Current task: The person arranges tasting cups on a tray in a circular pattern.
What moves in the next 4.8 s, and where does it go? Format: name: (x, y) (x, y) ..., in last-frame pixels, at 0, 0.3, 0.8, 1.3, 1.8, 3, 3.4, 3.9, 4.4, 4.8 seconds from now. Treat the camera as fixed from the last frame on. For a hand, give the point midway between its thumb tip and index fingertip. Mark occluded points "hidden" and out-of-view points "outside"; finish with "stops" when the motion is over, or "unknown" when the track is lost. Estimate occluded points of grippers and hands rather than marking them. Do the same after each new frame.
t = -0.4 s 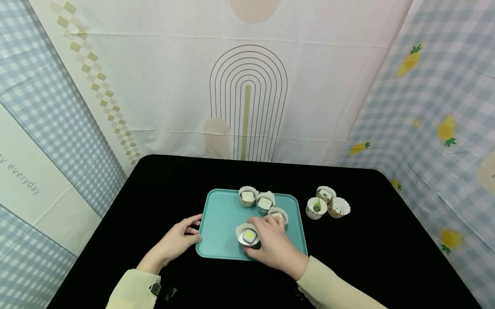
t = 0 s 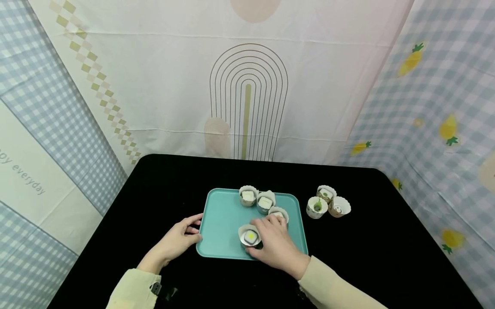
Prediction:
right hand: (249, 236) (250, 238) (251, 234) (250, 235) (255, 231) (348, 192) (345, 199) (338, 206) (337, 207) (341, 204)

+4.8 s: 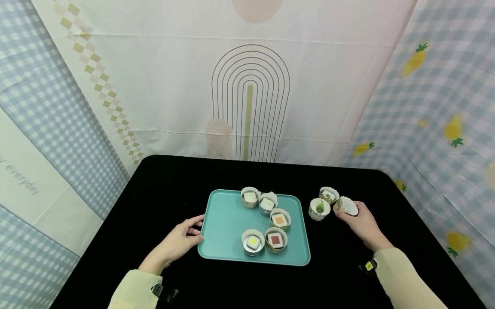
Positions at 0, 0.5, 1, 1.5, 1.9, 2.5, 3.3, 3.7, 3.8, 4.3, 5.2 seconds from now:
paper cup with small round sushi roll: (346, 208) (330, 194) (289, 196) (259, 208) (238, 222) (233, 229) stops
right hand: (344, 206) (328, 192) (286, 193) (256, 205) (237, 219) (232, 228) (232, 228) (235, 224) (239, 220) (285, 198) (321, 200)

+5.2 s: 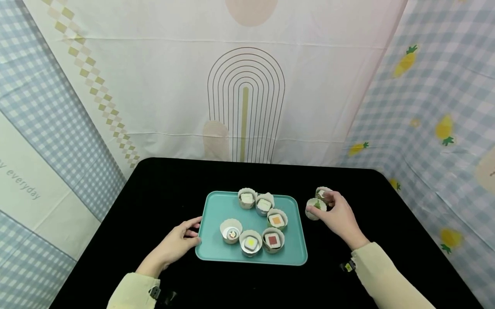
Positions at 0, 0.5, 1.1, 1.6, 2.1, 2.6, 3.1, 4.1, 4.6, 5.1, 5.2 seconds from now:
paper cup with leaf-topped sushi: (316, 209) (316, 209) (316, 208) (315, 207) (316, 208) (318, 208) (307, 203) (255, 207) (244, 204) (233, 204) (232, 205)
right hand: (318, 200) (320, 204) (316, 206) (311, 209) (313, 208) (316, 207) (302, 203) (252, 206) (242, 202) (233, 201) (232, 202)

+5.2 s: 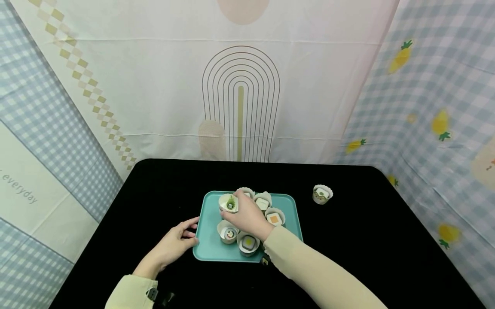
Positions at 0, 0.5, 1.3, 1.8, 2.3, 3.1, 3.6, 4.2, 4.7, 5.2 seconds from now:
paper cup with leaf-topped sushi: (229, 205) (228, 208) (225, 213) (224, 214) stops
right hand: (229, 202) (229, 205) (227, 209) (225, 209) (227, 208) (277, 191) (306, 189) (328, 186) (328, 188) (325, 191)

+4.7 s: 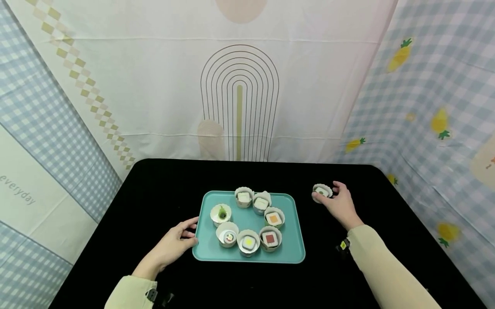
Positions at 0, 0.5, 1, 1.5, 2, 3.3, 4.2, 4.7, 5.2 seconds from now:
paper cup with green-centered white sushi: (322, 193) (322, 193) (323, 193) (323, 193) (322, 193) (283, 180) (225, 186) (224, 190) (223, 196)
right hand: (328, 187) (325, 191) (322, 192) (321, 193) (321, 194) (282, 178) (225, 185) (224, 189) (225, 191)

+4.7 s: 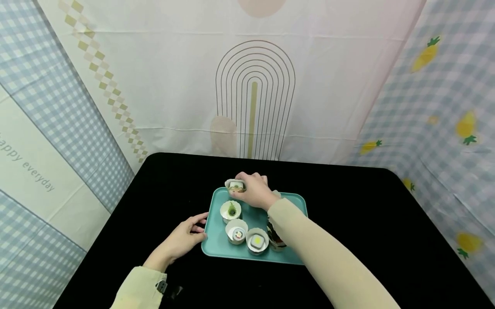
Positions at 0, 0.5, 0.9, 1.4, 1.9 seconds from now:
paper cup with green-centered white sushi: (235, 187) (233, 193) (233, 193) (237, 196) (238, 199)
right hand: (234, 186) (235, 188) (237, 188) (241, 191) (243, 194)

